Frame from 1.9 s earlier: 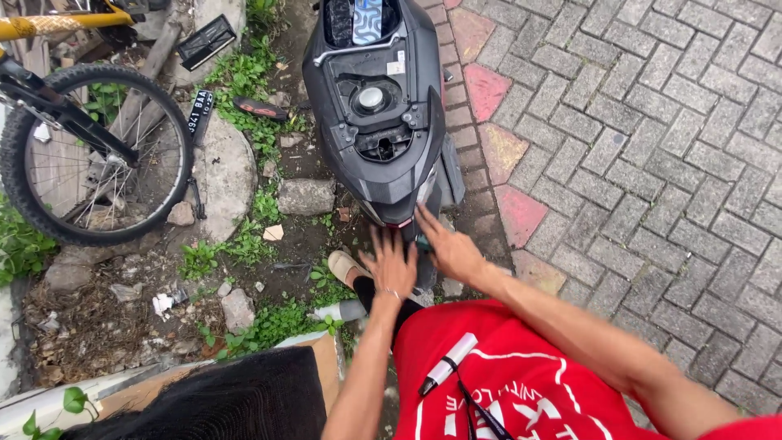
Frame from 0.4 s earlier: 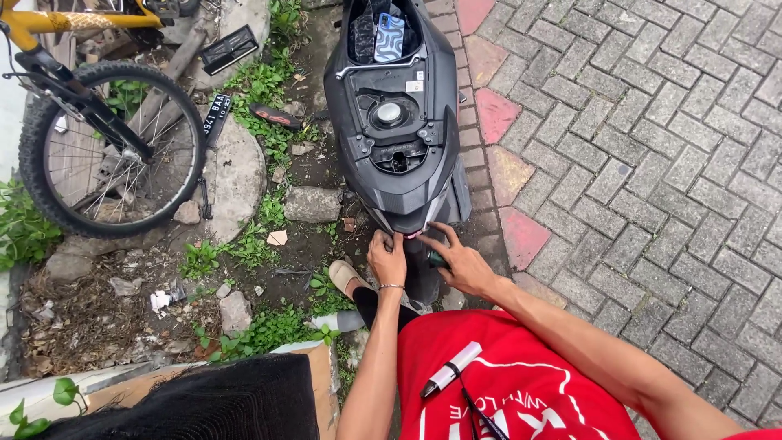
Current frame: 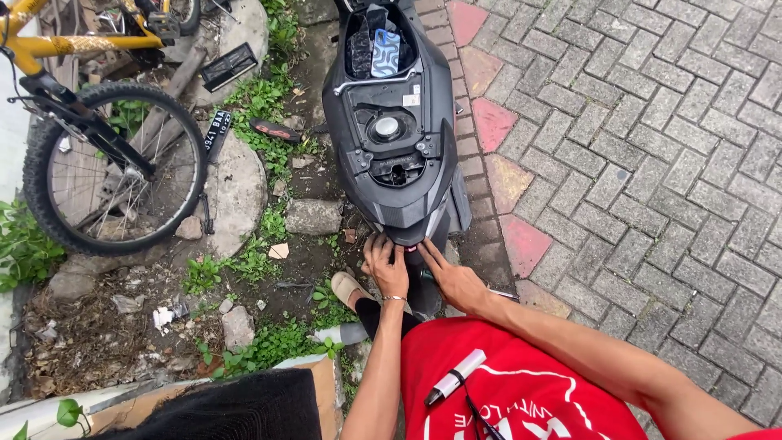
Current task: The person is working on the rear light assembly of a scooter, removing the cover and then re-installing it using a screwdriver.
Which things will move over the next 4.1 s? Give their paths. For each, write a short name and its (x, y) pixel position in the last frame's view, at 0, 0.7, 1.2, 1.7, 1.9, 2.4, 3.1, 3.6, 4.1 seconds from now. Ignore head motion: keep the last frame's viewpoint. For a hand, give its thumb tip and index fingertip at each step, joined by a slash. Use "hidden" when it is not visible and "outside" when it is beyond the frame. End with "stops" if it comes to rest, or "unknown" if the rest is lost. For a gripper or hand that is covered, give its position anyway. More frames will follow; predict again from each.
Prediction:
green-handled screwdriver: (468, 284) (466, 281) (472, 277) (442, 156) (440, 155) (433, 169) (476, 224) (459, 259) (451, 262)
left hand: (403, 242)/(398, 242) (416, 263)/(407, 248) (396, 269)/(397, 247) (389, 272)/(392, 271) (368, 299)/(373, 299) (360, 283)/(366, 284) (401, 242)/(384, 233) (402, 244)/(391, 245) (399, 242)/(388, 242)
right hand: (442, 283)/(418, 247) (445, 282)/(420, 247) (448, 277)/(429, 254) (407, 169)/(384, 163) (404, 165)/(385, 161) (397, 170)/(374, 169) (431, 225)/(445, 224) (417, 244)/(437, 247) (412, 243)/(434, 248)

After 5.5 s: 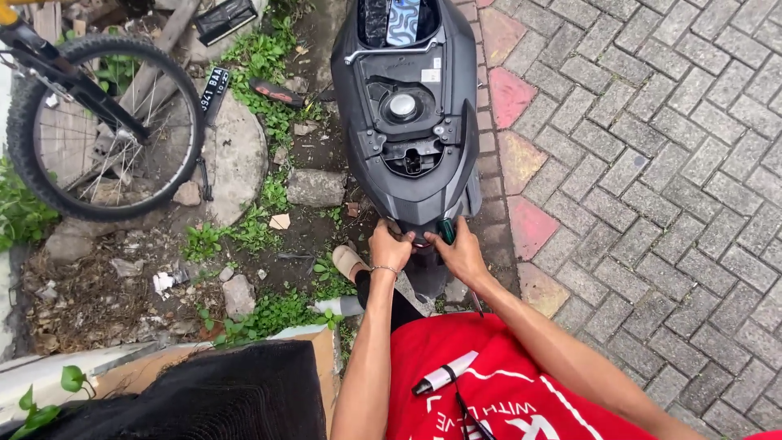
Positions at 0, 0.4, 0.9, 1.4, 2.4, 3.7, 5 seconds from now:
green-handled screwdriver: (461, 262) (466, 262) (466, 263) (454, 269) (447, 254) (457, 256) (483, 148)
left hand: (406, 232)/(399, 234) (410, 227)/(400, 231) (414, 234)/(410, 243) (417, 230)/(412, 243) (411, 230)/(390, 223) (414, 236)/(406, 248) (385, 160)/(378, 146)
right hand: (424, 233)/(446, 231) (425, 225)/(447, 231) (429, 231)/(448, 245) (431, 228)/(440, 245) (423, 232)/(443, 241) (429, 234)/(445, 244) (448, 152)/(457, 142)

